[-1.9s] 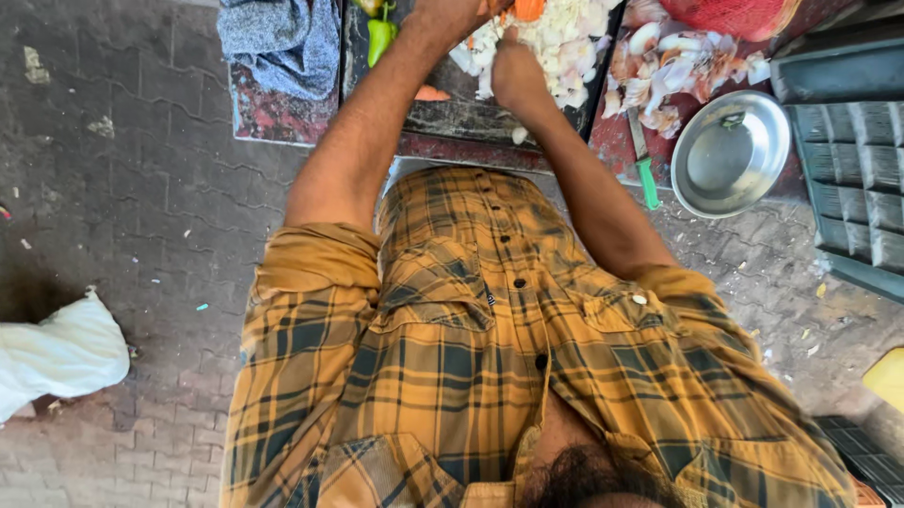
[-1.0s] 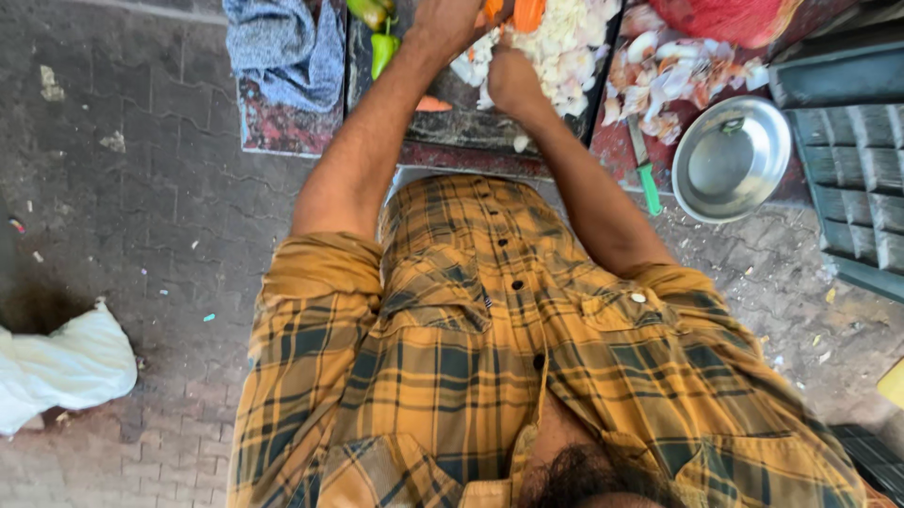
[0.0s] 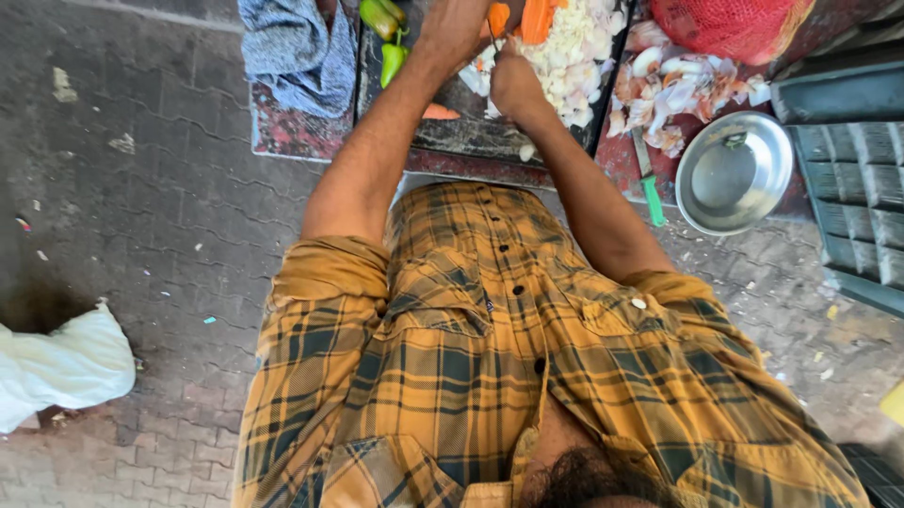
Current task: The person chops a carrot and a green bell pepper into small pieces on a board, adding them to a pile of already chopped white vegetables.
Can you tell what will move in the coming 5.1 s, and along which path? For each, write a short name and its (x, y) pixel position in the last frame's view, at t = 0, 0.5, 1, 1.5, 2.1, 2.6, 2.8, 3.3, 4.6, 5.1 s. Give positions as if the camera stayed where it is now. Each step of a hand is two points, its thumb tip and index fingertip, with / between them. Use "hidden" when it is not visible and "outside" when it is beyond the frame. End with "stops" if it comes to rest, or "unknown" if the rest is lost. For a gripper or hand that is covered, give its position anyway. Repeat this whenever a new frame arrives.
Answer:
left hand: (501, 21)/(492, 1) (489, 28)/(483, 7) (492, 21)/outside (493, 21)/(481, 1) (491, 34)/(476, 13) (471, 22)/(473, 15) (489, 33)/(477, 13) (493, 38)/(475, 8) (489, 38)/(485, 2) unknown
right hand: (499, 69)/(513, 50) (508, 81)/(522, 65) (501, 69)/(513, 55) (505, 78)/(516, 64) (502, 77)/(515, 62) (500, 73)/(517, 64) (498, 72)/(514, 62) (502, 80)/(511, 69) (507, 83)/(516, 74) (499, 68)/(513, 48)

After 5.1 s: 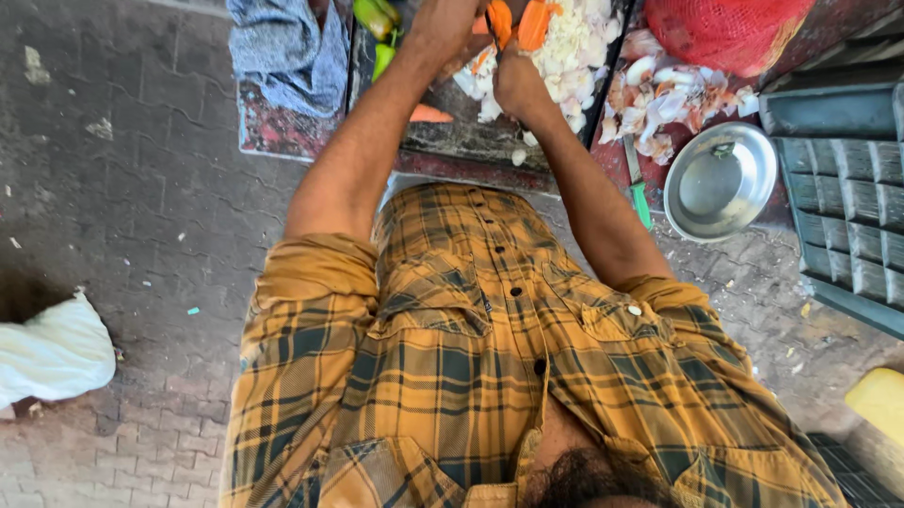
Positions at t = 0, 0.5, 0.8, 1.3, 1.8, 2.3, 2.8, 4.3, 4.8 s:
right hand: (498, 67)/(512, 48) (507, 76)/(521, 57) (509, 73)/(517, 62) (502, 68)/(509, 60) (506, 79)/(514, 72) (496, 77)/(508, 62) (493, 82)/(504, 71) (496, 73)/(504, 69) (508, 86)/(522, 72)

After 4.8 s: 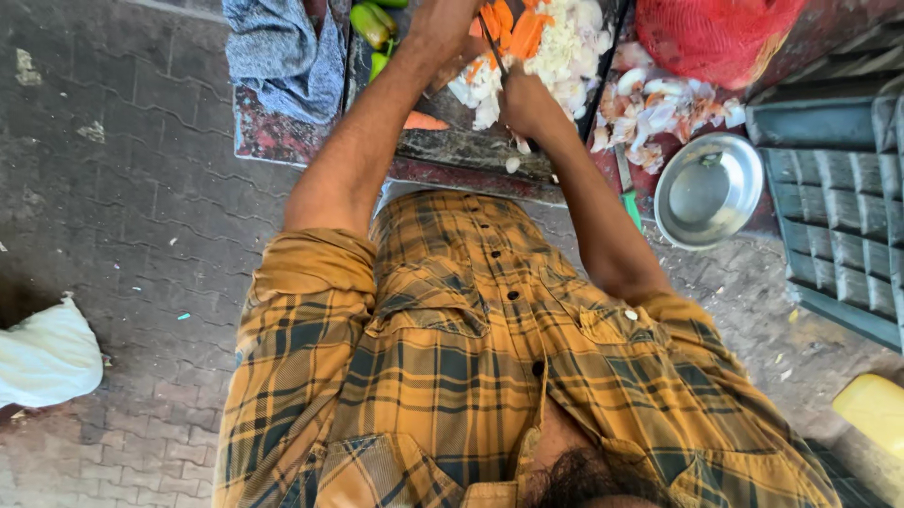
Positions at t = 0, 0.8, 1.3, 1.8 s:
left hand: (483, 39)/(477, 8) (489, 29)/outside (481, 11)/outside (488, 35)/outside
right hand: (507, 95)/(520, 82) (494, 68)/(499, 61) (501, 88)/(513, 82) (496, 80)/(509, 70)

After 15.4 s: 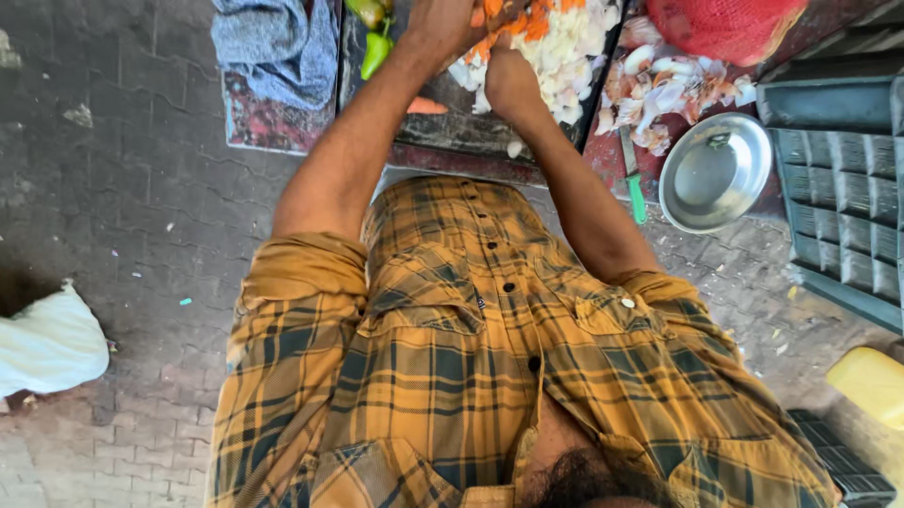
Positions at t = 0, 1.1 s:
left hand: (505, 19)/(475, 3) (502, 24)/outside
right hand: (497, 60)/(503, 51) (504, 71)/(513, 66)

